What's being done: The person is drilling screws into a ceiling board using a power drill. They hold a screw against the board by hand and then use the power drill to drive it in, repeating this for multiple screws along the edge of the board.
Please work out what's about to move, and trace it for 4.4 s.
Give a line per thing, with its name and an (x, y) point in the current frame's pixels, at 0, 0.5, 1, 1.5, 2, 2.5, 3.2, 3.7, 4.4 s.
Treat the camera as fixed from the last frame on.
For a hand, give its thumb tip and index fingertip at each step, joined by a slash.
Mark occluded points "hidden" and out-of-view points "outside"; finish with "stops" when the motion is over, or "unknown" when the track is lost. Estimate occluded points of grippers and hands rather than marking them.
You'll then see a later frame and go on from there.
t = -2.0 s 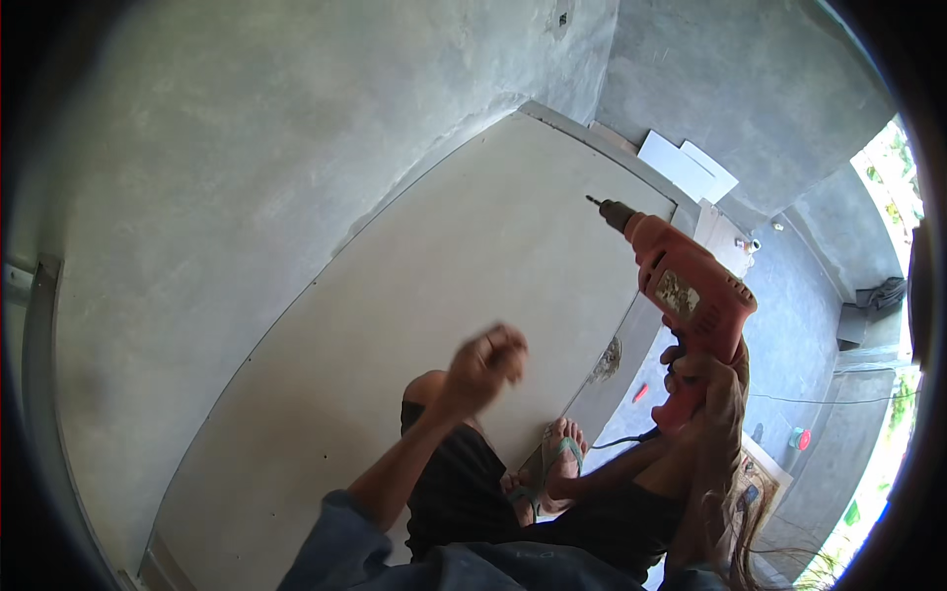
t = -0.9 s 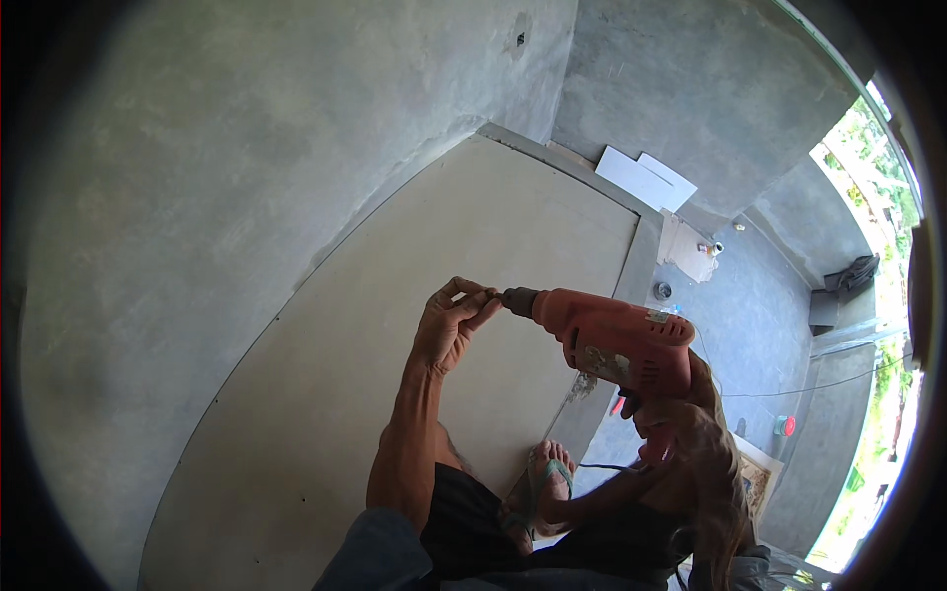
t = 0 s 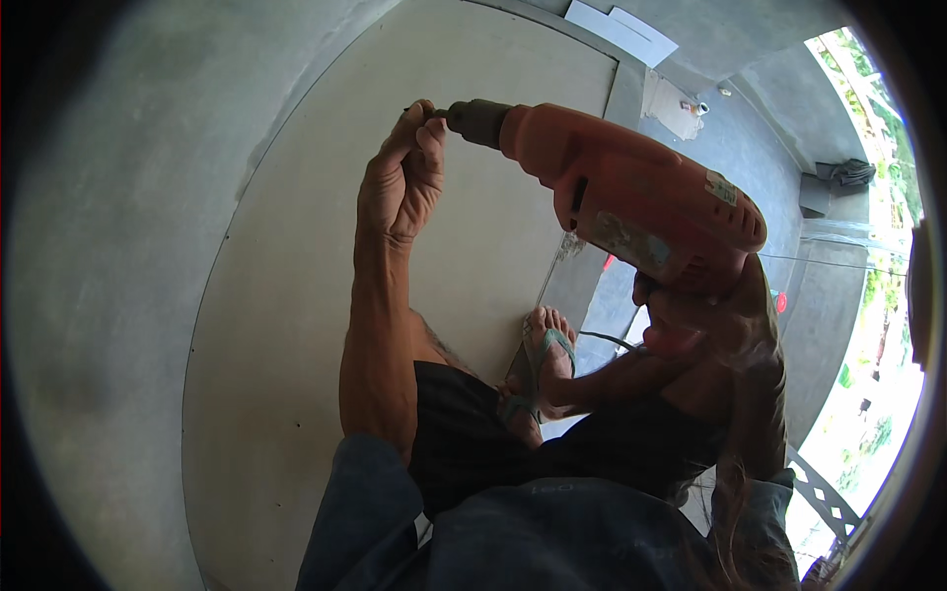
red corded power drill: (644, 199) (690, 175) (775, 203) (791, 211) (611, 363) (565, 389) (587, 342) (601, 345) (590, 335)
small black screw: (414, 111) (432, 27) hidden hidden hidden hidden hidden (517, 312) (510, 299)
left hand: (410, 120)/(424, 104) (454, 96)/(477, 79) (487, 279)/(489, 227) (506, 302)/(504, 232) (486, 350)/(477, 269) unknown
right hand: (662, 305)/(665, 217) (683, 314)/(686, 243) (745, 301)/(765, 243) (762, 321)/(791, 268) (659, 388)/(632, 325) (617, 399)/(567, 361) (630, 371)/(598, 312) (638, 374)/(618, 317) (619, 366)/(603, 302)

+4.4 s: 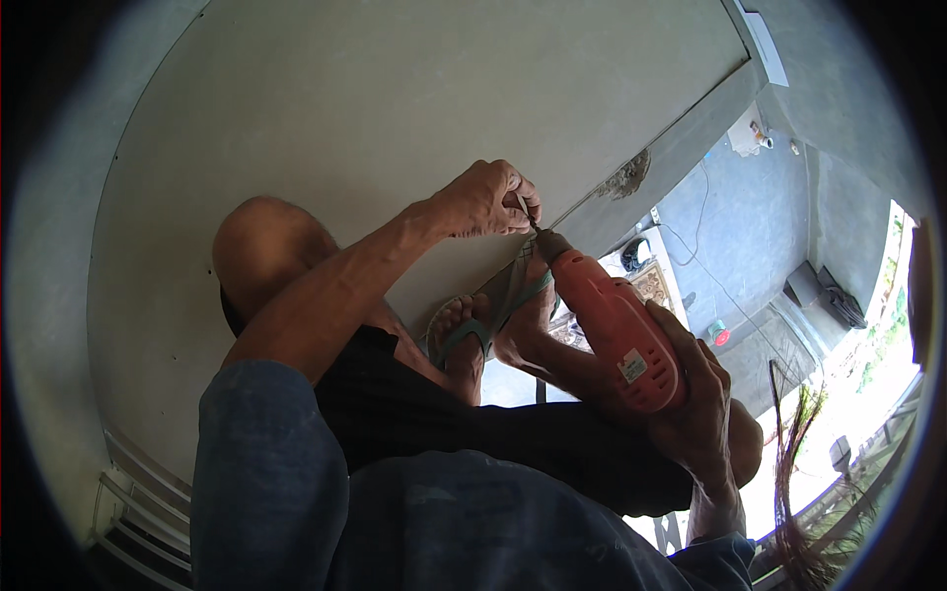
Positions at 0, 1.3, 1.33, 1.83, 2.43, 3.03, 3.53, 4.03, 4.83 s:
red corded power drill: (618, 328) (562, 356) (556, 362) (537, 365) (539, 358) (543, 349) (540, 354) (538, 331) (525, 340)
small black screw: (524, 210) (499, 266) (499, 266) hidden hidden hidden hidden (453, 291) (456, 284)
left hand: (528, 224)/(531, 221) (497, 272)/(506, 263) (492, 282)/(502, 273) (470, 303)/(488, 289) (469, 275)/(488, 274) (486, 275)/(486, 277) (482, 270)/(486, 271) (468, 244)/(515, 201) (470, 253)/(518, 208)
right hand: (628, 379)/(657, 304) (594, 395)/(595, 321) (592, 402)/(585, 331) (577, 412)/(555, 344) (585, 401)/(555, 330) (575, 383)/(559, 315) (575, 391)/(547, 322) (545, 372)/(549, 302) (557, 381)/(528, 296)

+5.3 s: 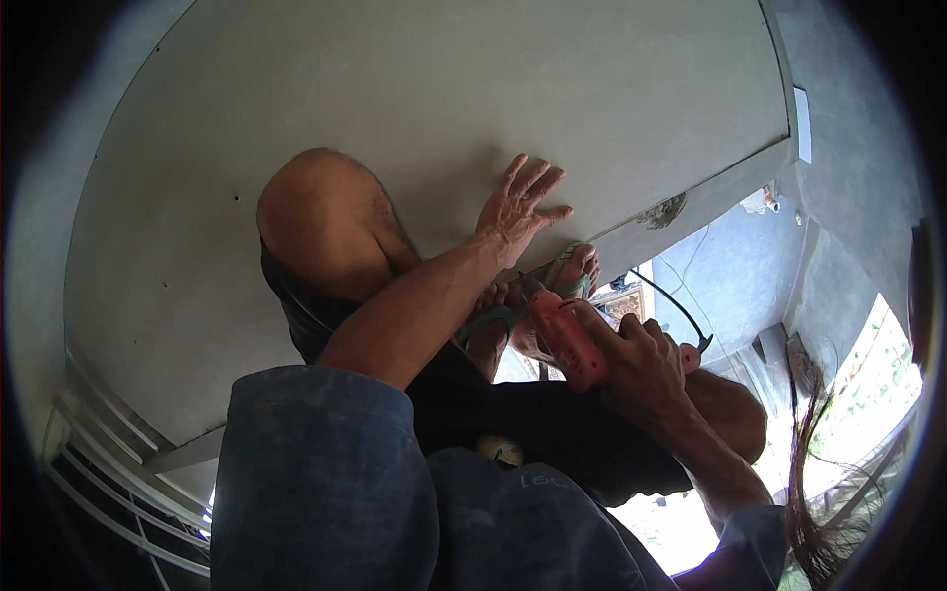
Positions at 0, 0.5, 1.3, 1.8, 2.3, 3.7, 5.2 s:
red corded power drill: (568, 338) (565, 340) (558, 330) (563, 336) (736, 306) (883, 317) (896, 176)
right hand: (589, 376)/(581, 305) (588, 374)/(580, 307) (577, 351)/(565, 300) (585, 351)/(559, 317) (740, 360)/(772, 286) (870, 315)/(876, 276) (858, 257)/(874, 194)

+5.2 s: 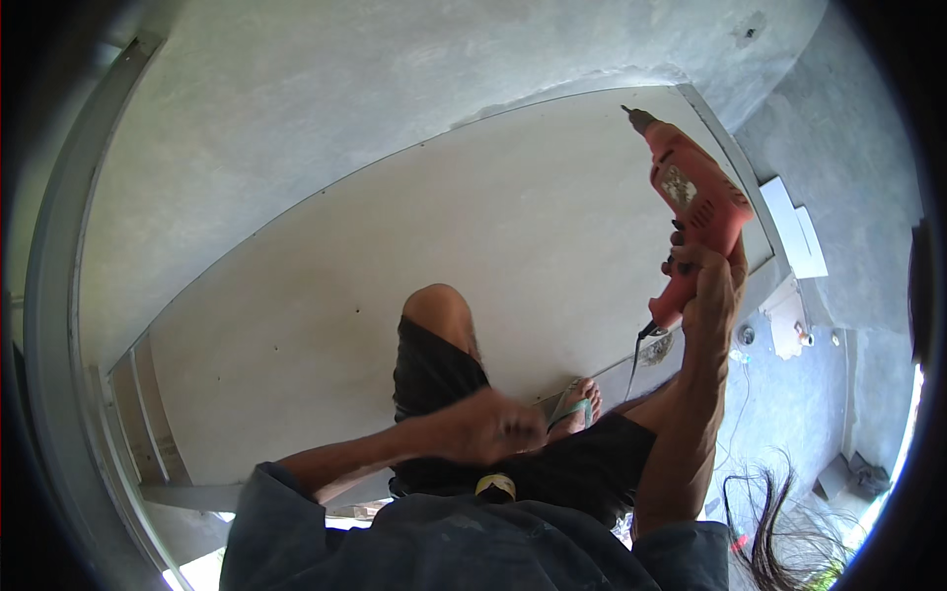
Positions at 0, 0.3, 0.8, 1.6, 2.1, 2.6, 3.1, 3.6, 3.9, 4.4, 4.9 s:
red corded power drill: (695, 185) (717, 189) (687, 190) (626, 167) (614, 173) (614, 198) (550, 231) (549, 239) (537, 244) (517, 241) (523, 242)
left hand: (533, 442)/(530, 443) (625, 271)/(633, 263) (579, 298)/(577, 292) (460, 491)/(483, 479) (471, 492)/(491, 484) (453, 258)/(458, 257) (400, 175)/(409, 174) (396, 175)/(404, 175) (407, 166)/(418, 165) (383, 178)/(395, 174) (399, 190)/(405, 187)
right hand: (688, 247)/(701, 210) (697, 256)/(716, 218) (672, 270)/(700, 220) (623, 238)/(644, 172) (611, 235)/(631, 187) (620, 281)/(624, 229) (575, 313)/(566, 257) (567, 315)/(568, 259) (564, 303)/(564, 236) (546, 301)/(548, 241) (547, 303)/(551, 248)

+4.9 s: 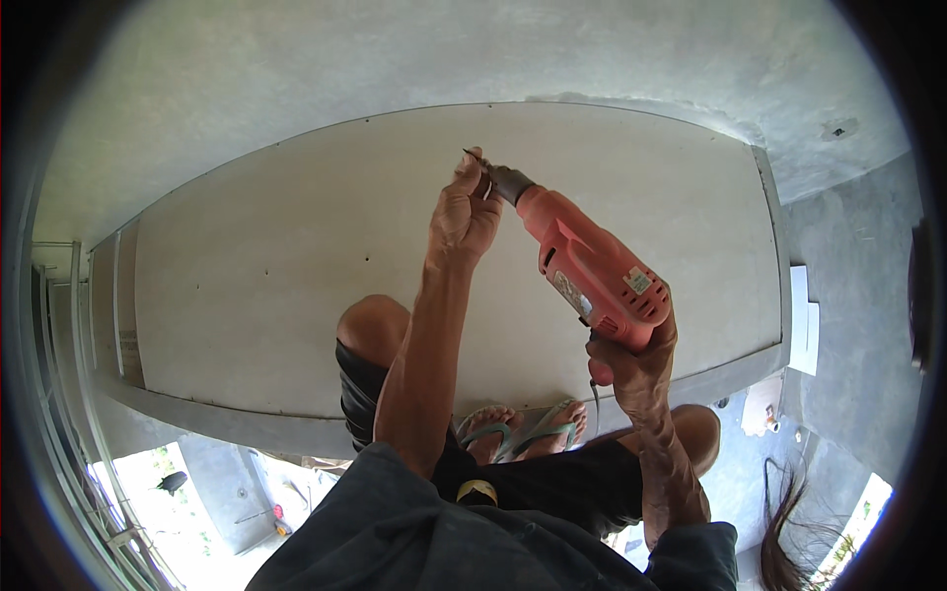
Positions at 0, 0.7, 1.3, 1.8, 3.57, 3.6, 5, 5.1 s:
red corded power drill: (595, 269) (600, 277) (608, 277) (625, 247) (682, 245) (677, 242) (564, 258) (555, 256)
small black screw: (471, 154) (477, 162) (506, 167) (523, 143) (604, 147) (597, 146) (510, 249) (504, 249)
left hand: (468, 154)/(474, 153) (476, 163)/(485, 159) (498, 168)/(517, 167) (517, 254)/(509, 265) stops
right hand: (598, 344)/(620, 286) (602, 348)/(624, 288) (595, 334)/(622, 288) (607, 311)/(626, 278) (663, 300)/(685, 263) (659, 300)/(680, 262) (574, 293)/(580, 246) (571, 292)/(576, 246)

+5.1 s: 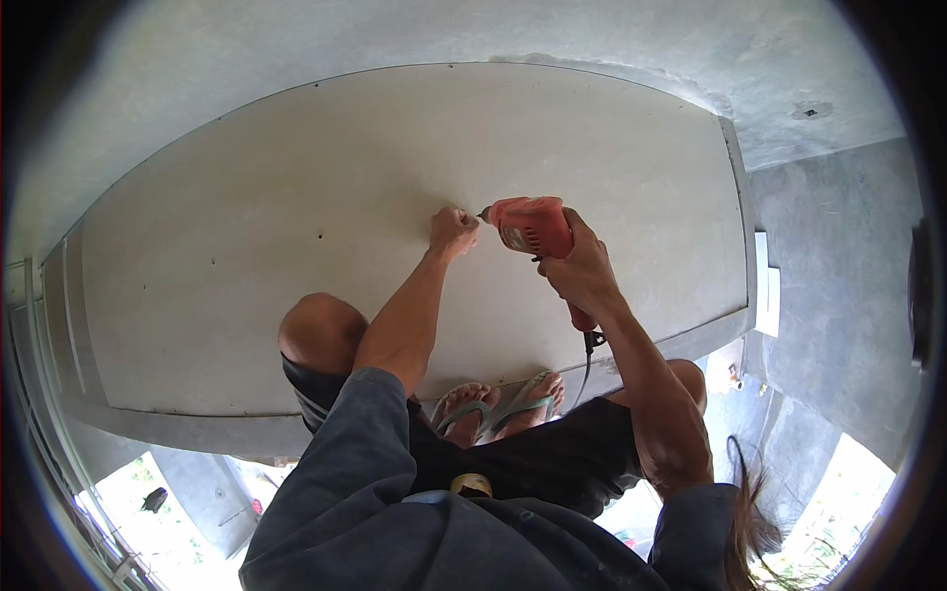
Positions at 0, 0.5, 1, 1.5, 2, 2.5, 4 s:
red corded power drill: (533, 225) (537, 228) (536, 229) (534, 229) (526, 226) (529, 221) (513, 200)
left hand: (475, 221)/(473, 231) (476, 220)/(474, 232) (477, 218)/(474, 231) (476, 219)/(474, 232) (468, 221)/(464, 225) (466, 250)/(471, 180) (473, 249)/(473, 183)
right hand: (552, 263)/(554, 213) (553, 265)/(556, 214) (551, 266)/(556, 217) (549, 267)/(555, 215) (554, 262)/(550, 214) (561, 255)/(542, 206) (561, 219)/(519, 184)

